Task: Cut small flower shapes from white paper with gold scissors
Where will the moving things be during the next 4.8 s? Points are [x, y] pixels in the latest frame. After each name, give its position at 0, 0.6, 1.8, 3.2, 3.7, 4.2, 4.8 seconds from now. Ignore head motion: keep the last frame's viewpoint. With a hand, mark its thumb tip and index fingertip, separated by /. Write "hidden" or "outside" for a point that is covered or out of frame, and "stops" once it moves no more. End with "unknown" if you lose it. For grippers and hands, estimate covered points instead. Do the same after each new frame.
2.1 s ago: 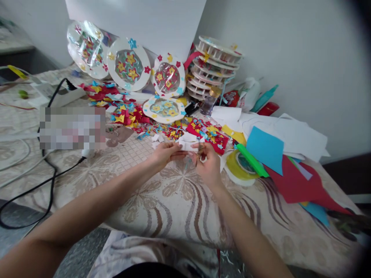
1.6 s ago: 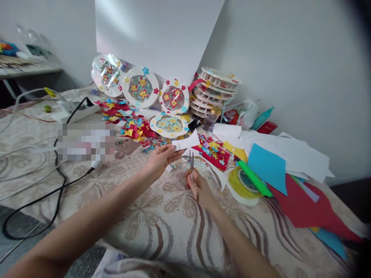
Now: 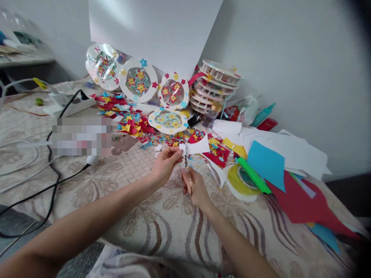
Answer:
gold scissors: [188, 168] [188, 168] [203, 177] [211, 166] [207, 163] [200, 152] [211, 164]
white paper scrap: [198, 147] [193, 148] [193, 148] [193, 148] [193, 148] [188, 144] [195, 154]
small white paper square: [183, 149] [183, 152] [188, 165] [177, 157] hidden hidden hidden
left hand: [185, 151]/[182, 153] [184, 151]/[181, 153] [189, 166]/[191, 163] [178, 158]/[180, 154] [163, 151]/[162, 151] [178, 152]/[174, 153] [193, 166]/[187, 167]
right hand: [183, 168]/[184, 181] [185, 167]/[185, 180] [200, 183]/[209, 189] [206, 166]/[210, 178] [198, 163]/[202, 170] [189, 152]/[194, 153] [200, 162]/[203, 163]

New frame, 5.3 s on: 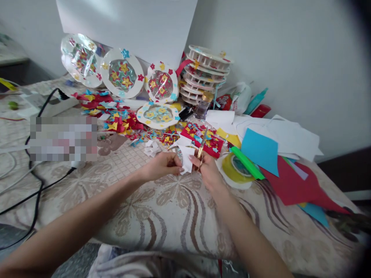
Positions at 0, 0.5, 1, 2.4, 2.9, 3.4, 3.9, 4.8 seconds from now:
gold scissors: [201, 153] [203, 157] [202, 158] [198, 159] [198, 158] [198, 159] [192, 157] hidden
white paper scrap: [187, 158] [191, 152] [188, 152] [190, 153] [190, 153] [190, 153] [182, 141] [184, 146]
small white paper square: hidden [181, 155] [180, 154] [181, 155] [181, 154] [181, 154] [172, 144] [176, 151]
left hand: [186, 170]/[180, 168] [183, 156]/[177, 157] [181, 155]/[179, 156] [180, 152]/[178, 157] [181, 152]/[178, 157] [180, 152]/[179, 157] [174, 144]/[170, 149] [177, 150]/[175, 155]
right hand: [190, 155]/[192, 156] [192, 154]/[194, 155] [190, 155]/[192, 154] [183, 158]/[187, 151] [183, 158]/[186, 152] [184, 157]/[187, 152] [188, 158]/[184, 161] unknown

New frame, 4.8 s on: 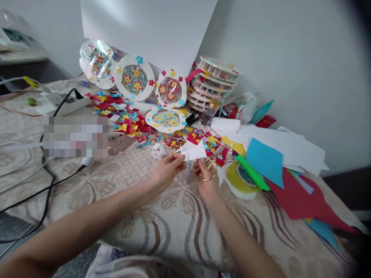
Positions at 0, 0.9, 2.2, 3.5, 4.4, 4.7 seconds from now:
gold scissors: hidden [206, 165] [203, 165] [188, 169] stops
small white paper square: [185, 156] [186, 158] [185, 155] [180, 150] [181, 152] [182, 152]

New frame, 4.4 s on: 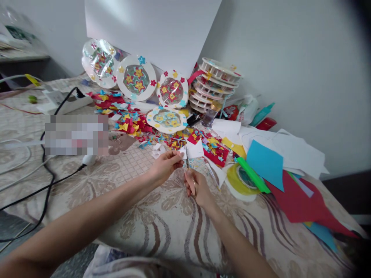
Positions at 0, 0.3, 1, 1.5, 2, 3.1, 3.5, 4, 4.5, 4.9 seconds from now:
gold scissors: [189, 170] [189, 171] [209, 181] [208, 184] [205, 182] [217, 163] [214, 164] [212, 163] [210, 163] [213, 162]
white paper scrap: [195, 150] [195, 150] [202, 162] stops
small white paper square: [183, 153] [184, 153] [193, 165] [192, 170] [189, 169] hidden hidden hidden hidden hidden
left hand: [186, 153]/[181, 157] [187, 155]/[182, 157] [193, 167]/[190, 167] [193, 172]/[190, 172] [190, 170]/[188, 170] [163, 151]/[163, 150] [163, 150]/[165, 150] [165, 158]/[165, 162] [170, 161]/[169, 162] [174, 155]/[171, 159]
right hand: [185, 170]/[186, 183] [186, 169]/[187, 182] [208, 189]/[208, 194] [205, 192]/[212, 198] [200, 187]/[211, 195] [209, 162]/[214, 169] [207, 164]/[211, 170] [208, 168]/[210, 165] stops

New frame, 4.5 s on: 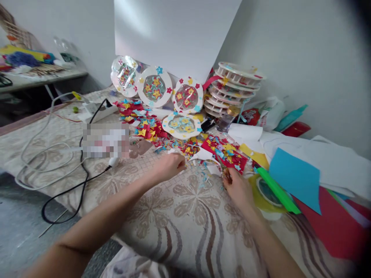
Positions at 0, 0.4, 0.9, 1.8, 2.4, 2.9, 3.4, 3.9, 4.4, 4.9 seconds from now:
gold scissors: [225, 171] [229, 171] [220, 170] [217, 178] [225, 176] [236, 177] [246, 169] [251, 171] [233, 175] [230, 174]
white paper scrap: [213, 169] [213, 169] [213, 169] [210, 176] [214, 171] [225, 167] [235, 163] [242, 163] [222, 174] [219, 170]
left hand: [183, 167]/[182, 168] [187, 162]/[184, 165] [188, 160]/[186, 161] [204, 185]/[204, 171] [198, 174]/[203, 175] [199, 185]/[208, 179] [206, 190]/[214, 188] [212, 177]/[218, 175] [217, 171]/[213, 165] [215, 172]/[207, 173]
right hand: [224, 176]/[224, 174] [223, 175]/[224, 174] [220, 177]/[219, 174] [212, 184]/[211, 183] [214, 181]/[216, 182] [225, 176]/[226, 176] [233, 171]/[234, 173] [238, 171]/[239, 172] [222, 180]/[222, 180] [218, 175]/[220, 177]

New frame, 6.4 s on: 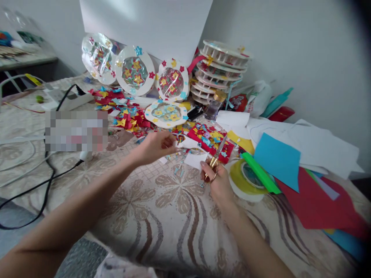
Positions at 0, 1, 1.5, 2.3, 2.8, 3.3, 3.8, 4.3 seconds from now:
gold scissors: [214, 161] [210, 162] [213, 162] [211, 164] [220, 160] [222, 160] [215, 162] [214, 165]
white paper scrap: [196, 160] [198, 161] [200, 160] [199, 160] [202, 161] [203, 161] [197, 164] [195, 161]
left hand: [178, 149]/[175, 146] [194, 169]/[190, 158] [194, 168]/[194, 158] [197, 164]/[191, 161] [186, 185]/[183, 177] [190, 166]/[186, 165] [192, 162]/[188, 157] [192, 163]/[189, 161]
right hand: [202, 162]/[205, 167] [197, 164]/[200, 167] [197, 163]/[202, 165] [198, 163]/[201, 165] [208, 159]/[211, 161] [211, 159]/[212, 161] [204, 162]/[205, 164] [203, 165]/[206, 159]

